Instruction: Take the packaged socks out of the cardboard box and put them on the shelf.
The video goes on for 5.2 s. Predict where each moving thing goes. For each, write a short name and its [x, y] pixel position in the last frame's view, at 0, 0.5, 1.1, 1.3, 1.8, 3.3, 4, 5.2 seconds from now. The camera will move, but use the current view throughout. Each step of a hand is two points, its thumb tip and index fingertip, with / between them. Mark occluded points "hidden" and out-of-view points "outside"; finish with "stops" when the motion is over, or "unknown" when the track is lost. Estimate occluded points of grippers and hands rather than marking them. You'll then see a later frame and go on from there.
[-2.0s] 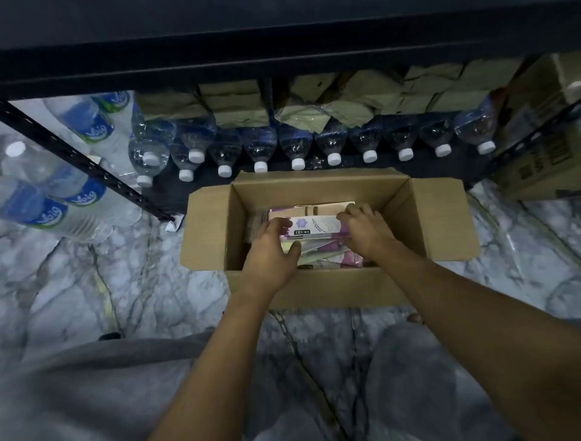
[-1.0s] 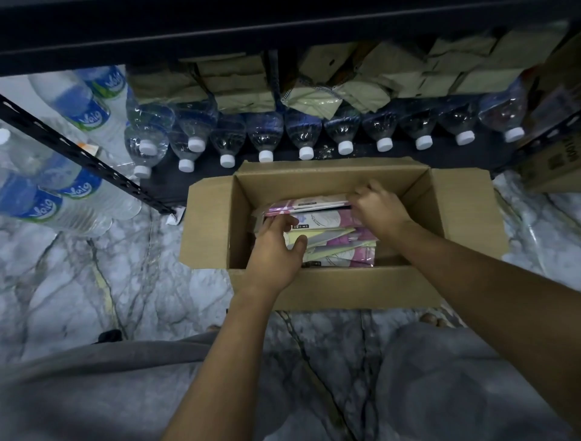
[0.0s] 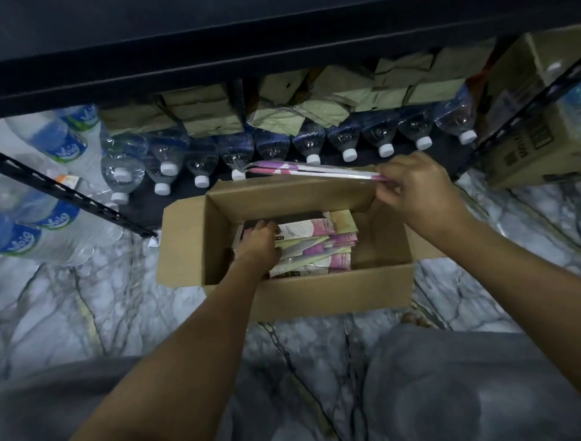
purple and pink sock packs: [318, 172] [320, 157] [314, 139] [314, 128] outside outside outside hidden
pink-labelled black and orange sock packs: [295, 228] [297, 225] [294, 225] [299, 216] [235, 149] [121, 40] [139, 20] [139, 20]
grey socks on yellow card packs: hidden hidden hidden hidden [277, 235] [277, 235] [277, 235] [292, 233]
left hand: [279, 250]/[277, 232] [279, 236]/[279, 227] [267, 235]/[264, 231] [257, 224]/[254, 227] [117, 166]/[112, 162] outside [198, 189]/[196, 144] [279, 261]/[278, 232]
right hand: [381, 185]/[380, 183] [377, 173]/[378, 172] [385, 160]/[380, 153] [399, 152]/[390, 137] outside outside [277, 111]/[280, 81] [346, 249]/[340, 234]

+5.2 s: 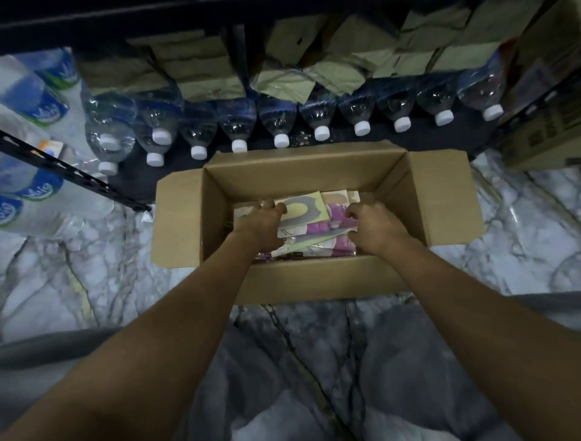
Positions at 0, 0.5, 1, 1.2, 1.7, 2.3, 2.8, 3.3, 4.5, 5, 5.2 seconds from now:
grey socks on yellow card packs: [295, 212] [296, 209] [295, 182] [296, 171] [281, 177] [273, 168] [272, 166] [257, 152] hidden outside outside
purple-labelled beige sock packs: hidden hidden [313, 213] [305, 213] [295, 214] [296, 214] [293, 203] [308, 184] hidden hidden outside
left hand: [282, 242]/[281, 211] [288, 228]/[290, 203] [275, 199]/[281, 183] [269, 193]/[276, 186] [248, 198]/[260, 173] [240, 188]/[254, 154] [241, 188]/[252, 164] [229, 172]/[231, 157] unknown
right hand: [354, 232]/[348, 215] [357, 231]/[354, 217] [354, 221]/[353, 206] [349, 220]/[348, 204] [325, 223]/[323, 205] [320, 224]/[320, 206] [326, 206]/[324, 203] [353, 203]/[358, 193] unknown

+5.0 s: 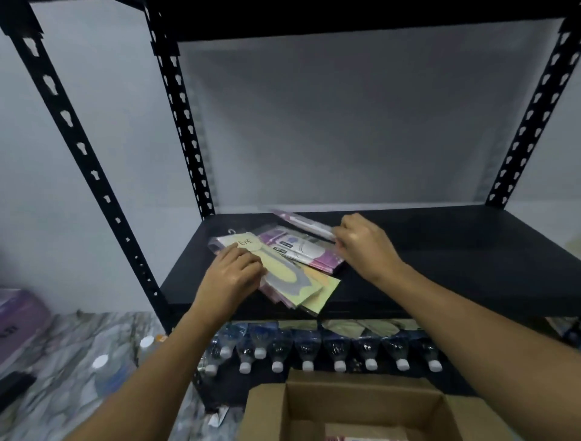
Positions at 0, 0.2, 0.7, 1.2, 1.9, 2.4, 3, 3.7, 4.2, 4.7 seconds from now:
grey socks on yellow card packs: [271, 268] [270, 270] [272, 264] [273, 280] stops
purple-labelled beige sock packs: [310, 226] [304, 241] [299, 240] [312, 245] stops
pink-labelled beige and green sock packs: outside outside outside outside outside outside outside [348, 425] [364, 409] [371, 380]
left hand: [262, 275]/[260, 273] [248, 285]/[254, 279] [248, 290]/[263, 260] [339, 416]/[343, 386] outside outside outside outside/[318, 437] outside outside
right hand: [345, 247]/[344, 243] [322, 257]/[317, 251] [318, 259]/[317, 248] [401, 415]/[397, 394] outside outside outside [390, 438]/[383, 431] [408, 415]/[402, 412] [417, 393]/[408, 388]

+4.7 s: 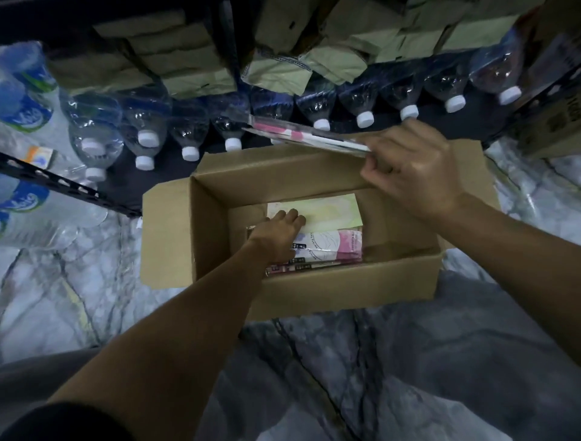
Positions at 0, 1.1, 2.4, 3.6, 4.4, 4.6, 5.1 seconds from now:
pink-labelled beige and green sock packs: [309, 138] [302, 97] hidden outside hidden hidden hidden
pale yellow sock packs: [315, 215] [328, 219] outside outside hidden hidden hidden
left hand: [295, 251]/[300, 220] [280, 234]/[276, 224] unknown
right hand: [382, 144]/[368, 140] [379, 128]/[372, 103] unknown

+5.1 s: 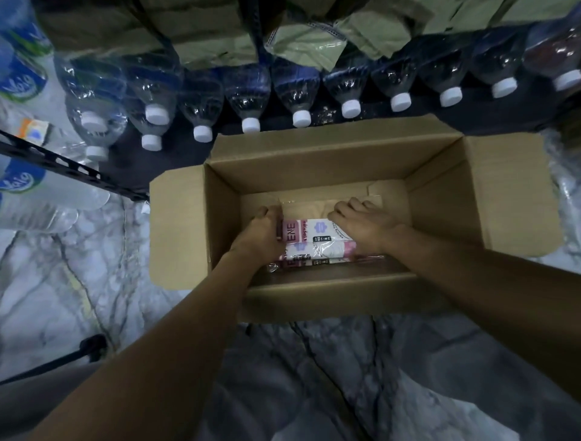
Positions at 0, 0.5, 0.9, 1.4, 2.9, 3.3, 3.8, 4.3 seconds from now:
pink-labelled beige sock pack: [318, 229] [317, 204] [310, 198] [330, 172] [352, 120] [352, 108] [364, 86] hidden
pink-labelled black sock pack: hidden [328, 243] [328, 243] [328, 243] [333, 241] [333, 241] [324, 216] [256, 275]
left hand: [283, 241]/[279, 218] [276, 230]/[271, 206] [271, 208]/[268, 193] [290, 242]/[288, 232] [305, 252]/[297, 213] [307, 244]/[303, 221] [293, 225]/[294, 212] [175, 287]/[175, 270]
right hand: [347, 256]/[329, 216] [354, 215]/[339, 197] [347, 209]/[338, 189] [381, 187]/[383, 171] [439, 131]/[433, 114] [440, 116]/[433, 105] [460, 96]/[458, 85] unknown

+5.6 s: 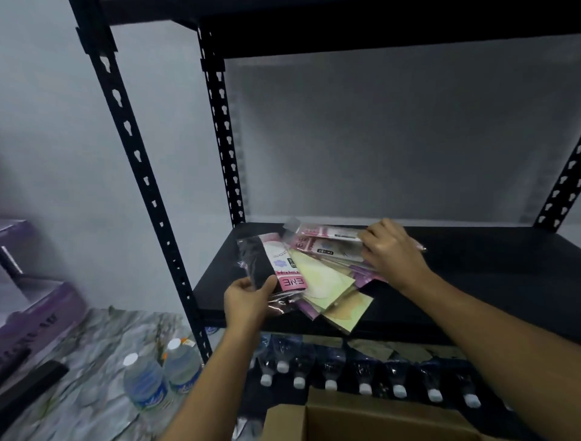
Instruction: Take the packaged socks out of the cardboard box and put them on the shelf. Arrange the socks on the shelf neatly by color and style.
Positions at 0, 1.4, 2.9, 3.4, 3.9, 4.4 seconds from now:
pink-labelled beige sock pack: [340, 234] [361, 249] [353, 247] [396, 244] [518, 248] [535, 264]
pink-labelled black sock pack: [272, 266] [292, 265] [282, 261] [280, 268] [285, 268] [290, 267]
left hand: [275, 277]/[261, 280] [338, 284]/[316, 275] [322, 279]/[307, 263] [294, 276]/[282, 266] unknown
right hand: [369, 255]/[366, 241] [410, 293]/[409, 273] [394, 268]/[392, 251] [435, 263]/[432, 252] [555, 277]/[552, 269] [570, 300]/[568, 285]

